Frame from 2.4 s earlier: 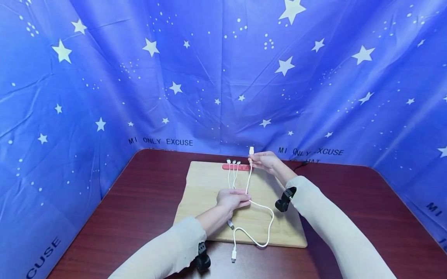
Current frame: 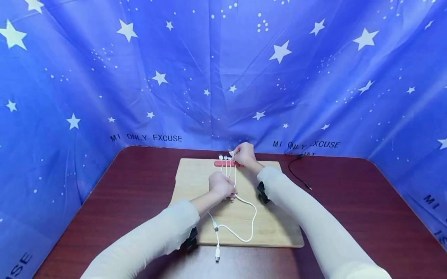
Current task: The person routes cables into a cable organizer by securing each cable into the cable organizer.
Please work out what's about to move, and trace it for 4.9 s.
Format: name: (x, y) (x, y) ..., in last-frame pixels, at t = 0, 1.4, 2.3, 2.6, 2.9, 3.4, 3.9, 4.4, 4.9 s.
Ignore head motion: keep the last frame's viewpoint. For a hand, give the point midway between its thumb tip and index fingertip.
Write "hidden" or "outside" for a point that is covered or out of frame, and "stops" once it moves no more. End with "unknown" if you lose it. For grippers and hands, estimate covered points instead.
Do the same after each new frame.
long white USB cable: (254, 206) (250, 212) (250, 213) (250, 214) (246, 214) stops
left hand: (239, 190) (236, 196) (234, 189) (233, 186) (239, 184) (251, 184) (260, 185) (267, 188) (267, 187)
right hand: (235, 157) (238, 158) (250, 157) (256, 158) (267, 161) (285, 163) (295, 164) (300, 163) (302, 164)

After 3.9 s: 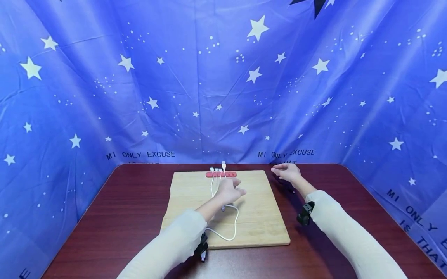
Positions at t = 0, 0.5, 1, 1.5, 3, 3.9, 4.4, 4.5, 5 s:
short black USB cable: (274, 171) (274, 171) (274, 171) (272, 172) (276, 179) (262, 180) (253, 181) stops
left hand: (247, 188) (253, 190) (253, 189) (253, 190) (259, 182) (259, 185) (264, 192) stops
right hand: (277, 169) (281, 169) (284, 169) (287, 166) (277, 175) (262, 174) (253, 172) (252, 171) (255, 165)

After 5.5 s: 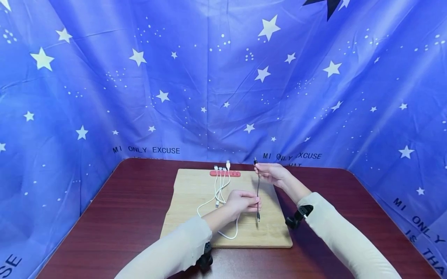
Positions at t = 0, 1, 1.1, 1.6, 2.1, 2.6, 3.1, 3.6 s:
short black USB cable: (258, 188) (243, 184) (241, 184) (237, 181) (234, 179) stops
left hand: (263, 200) (246, 194) (245, 195) (242, 191) (239, 188) (237, 190) stops
right hand: (259, 167) (248, 163) (246, 163) (242, 165) (238, 163) (235, 166) stops

